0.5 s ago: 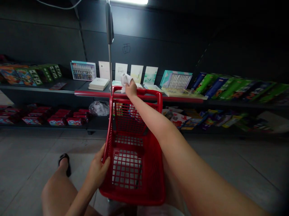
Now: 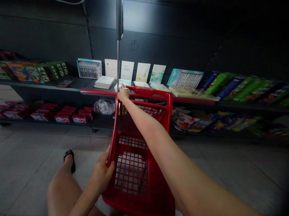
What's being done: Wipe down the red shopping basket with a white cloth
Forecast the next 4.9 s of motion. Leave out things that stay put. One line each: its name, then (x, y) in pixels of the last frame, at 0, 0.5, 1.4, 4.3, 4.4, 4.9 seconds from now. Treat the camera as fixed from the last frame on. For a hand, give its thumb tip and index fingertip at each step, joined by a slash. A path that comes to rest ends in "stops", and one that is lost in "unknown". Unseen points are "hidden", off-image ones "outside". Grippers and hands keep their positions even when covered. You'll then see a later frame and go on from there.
red shopping basket cart: (138, 153) (139, 154) (135, 152) (130, 151) (124, 151) (112, 142)
white cloth: (128, 84) (123, 87) (156, 97) (171, 110) (167, 113) (137, 150)
left hand: (113, 161)/(113, 145) (113, 162)/(114, 146) (106, 162)/(105, 147) (146, 193)/(140, 169) (147, 191)/(140, 172) (125, 181)/(126, 167)

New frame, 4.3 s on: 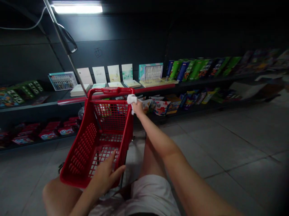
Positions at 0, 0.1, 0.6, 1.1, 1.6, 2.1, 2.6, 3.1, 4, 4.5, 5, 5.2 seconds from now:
red shopping basket cart: (102, 139) (99, 141) (89, 138) (81, 141) (80, 140) (81, 143) (79, 140) (75, 140) (86, 133) (87, 134) (87, 136) (85, 135)
white cloth: (132, 101) (130, 104) (108, 137) (117, 111) (107, 132) (120, 104) (129, 115) (115, 117) hidden hidden (118, 132) (105, 143)
left hand: (117, 164)/(114, 150) (120, 164)/(116, 154) (104, 163)/(105, 153) (94, 169)/(96, 156) (92, 167)/(94, 154) (86, 180)/(91, 163) (72, 182)/(78, 165) (103, 128)/(99, 126) (111, 125)/(110, 129) (113, 125)/(110, 127) (114, 122)/(113, 127) (112, 119)/(113, 123)
right hand: (136, 102)/(132, 96) (129, 108)/(127, 102) (108, 146)/(104, 136) (116, 115)/(115, 111) (110, 133)/(108, 130) (119, 109)/(118, 102) (129, 119)/(128, 114) (115, 126)/(111, 119) unknown

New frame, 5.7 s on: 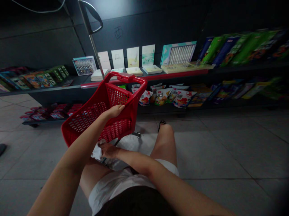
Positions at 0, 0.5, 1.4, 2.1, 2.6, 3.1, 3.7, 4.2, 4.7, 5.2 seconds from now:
red shopping basket cart: (104, 113) (102, 114) (106, 116) (109, 112) (110, 111) (110, 109) (112, 110) (111, 109) (113, 106) (115, 105)
white cloth: (98, 151) (145, 117) (155, 94) (144, 112) (138, 118) (148, 124) (147, 93) (143, 94) (144, 99) (136, 109)
left hand: (124, 105)/(125, 110) (125, 107)/(123, 111) (124, 120)/(120, 124) (134, 118)/(135, 106) (131, 121)/(127, 100) (121, 126)/(122, 104) (155, 125)/(146, 115) (142, 129)/(138, 119) (127, 126)/(128, 120) (120, 126)/(123, 120)
right hand: (100, 149)/(98, 149) (140, 117)/(141, 114) (157, 101)/(152, 99) (146, 112)/(147, 109) (138, 123)/(139, 117) (151, 123)/(149, 118) (155, 99)/(150, 96) (148, 103)/(143, 102) (142, 110)/(142, 100) (130, 118)/(133, 108)

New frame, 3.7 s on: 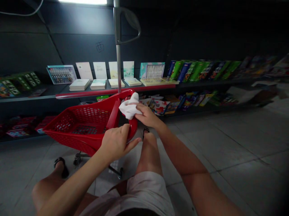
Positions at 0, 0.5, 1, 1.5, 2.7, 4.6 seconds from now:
red shopping basket cart: (94, 126) (92, 126) (94, 123) (96, 121) (95, 126) (86, 123)
white cloth: (130, 107) (126, 108) (127, 113) (120, 123) (113, 121) (77, 136)
left hand: (139, 139)/(130, 129) (126, 145)/(122, 134) (110, 143)/(111, 137) (103, 144)/(106, 137) (88, 158)/(94, 149) (57, 140)/(65, 118)
right hand: (138, 113)/(132, 109) (132, 117)/(126, 116) (126, 124)/(125, 114) (115, 132)/(117, 122) (115, 134)/(115, 129) (81, 142)/(81, 145)

